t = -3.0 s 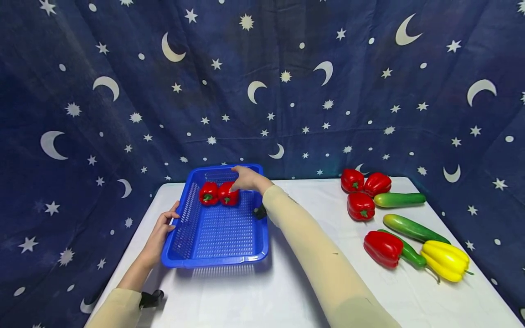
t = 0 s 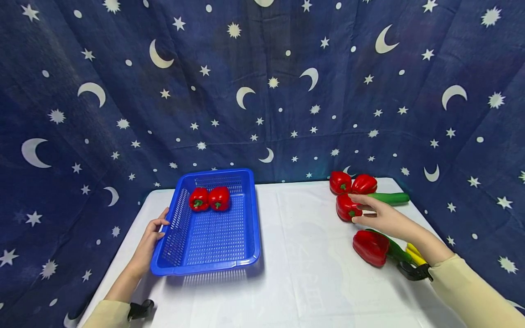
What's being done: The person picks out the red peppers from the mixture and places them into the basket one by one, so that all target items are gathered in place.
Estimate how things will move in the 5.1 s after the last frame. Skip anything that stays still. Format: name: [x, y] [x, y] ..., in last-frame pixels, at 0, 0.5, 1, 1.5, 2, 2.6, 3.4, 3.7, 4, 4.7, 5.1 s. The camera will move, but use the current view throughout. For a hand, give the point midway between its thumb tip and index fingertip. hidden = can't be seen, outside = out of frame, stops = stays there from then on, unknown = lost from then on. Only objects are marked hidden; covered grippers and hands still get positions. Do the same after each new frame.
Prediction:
red bell pepper: [371, 248] [371, 248] [371, 246] [364, 248] [353, 249] stops
right hand: [355, 209] [370, 231] [378, 238] [370, 245] [356, 243] [355, 246] stops

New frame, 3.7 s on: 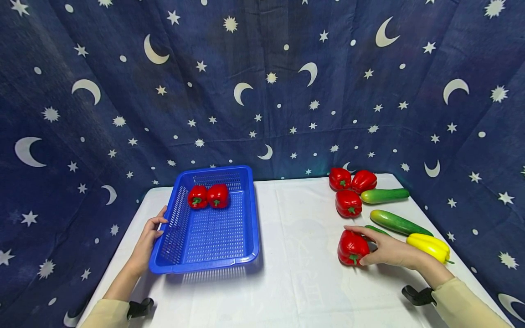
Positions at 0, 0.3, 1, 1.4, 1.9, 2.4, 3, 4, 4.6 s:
red bell pepper: [353, 248] [353, 248] [353, 248] [353, 248] [351, 245] [340, 222] [311, 203] [247, 188] [214, 191]
right hand: [356, 246] [355, 246] [356, 245] [356, 246] [354, 242] [343, 219] [313, 200] [248, 184] [212, 188]

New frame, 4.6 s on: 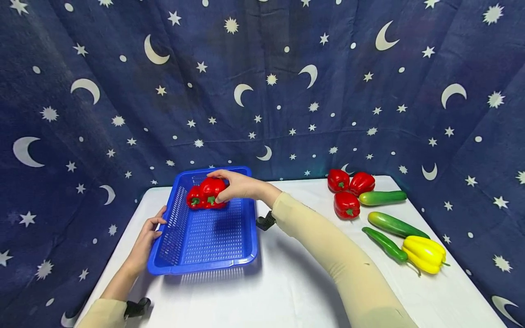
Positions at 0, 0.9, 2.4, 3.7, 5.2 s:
red bell pepper: [213, 192] [197, 207] [195, 221] stops
right hand: [212, 189] [197, 206] [196, 217] [198, 215] [270, 187]

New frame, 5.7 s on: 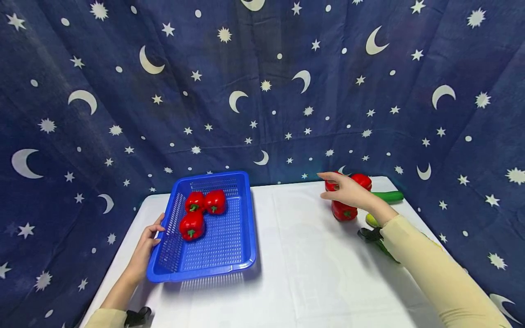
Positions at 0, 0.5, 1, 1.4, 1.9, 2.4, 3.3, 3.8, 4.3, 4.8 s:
red bell pepper: [345, 210] [345, 210] [343, 208] [343, 208] [334, 212] stops
right hand: [321, 185] [348, 198] [349, 203] [348, 205] [341, 210] [338, 211] stops

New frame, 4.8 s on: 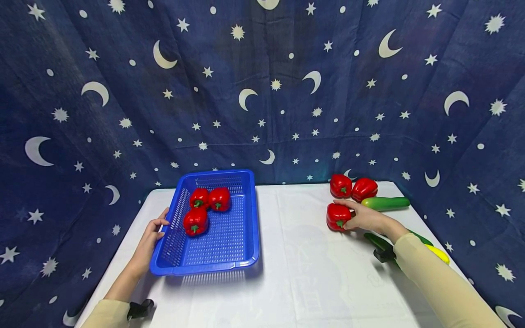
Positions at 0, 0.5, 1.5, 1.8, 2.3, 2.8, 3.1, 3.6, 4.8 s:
red bell pepper: [339, 217] [339, 216] [338, 214] [334, 207] [315, 201] [290, 203] [273, 202] [247, 202] [216, 213]
right hand: [342, 216] [342, 216] [341, 212] [337, 205] [319, 200] [292, 203] [275, 201] [248, 200] [219, 211]

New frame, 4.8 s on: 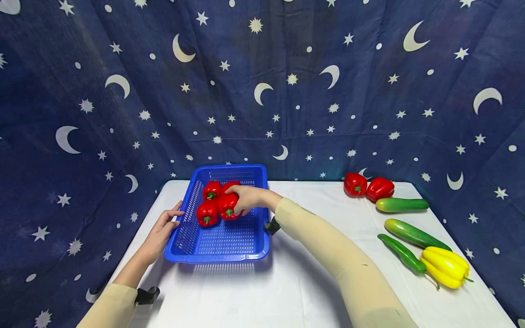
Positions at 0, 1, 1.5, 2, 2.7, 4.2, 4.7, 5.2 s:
right hand: [231, 205] [232, 211] [233, 212] [233, 212] [233, 211] [239, 198] [254, 192] [268, 190]

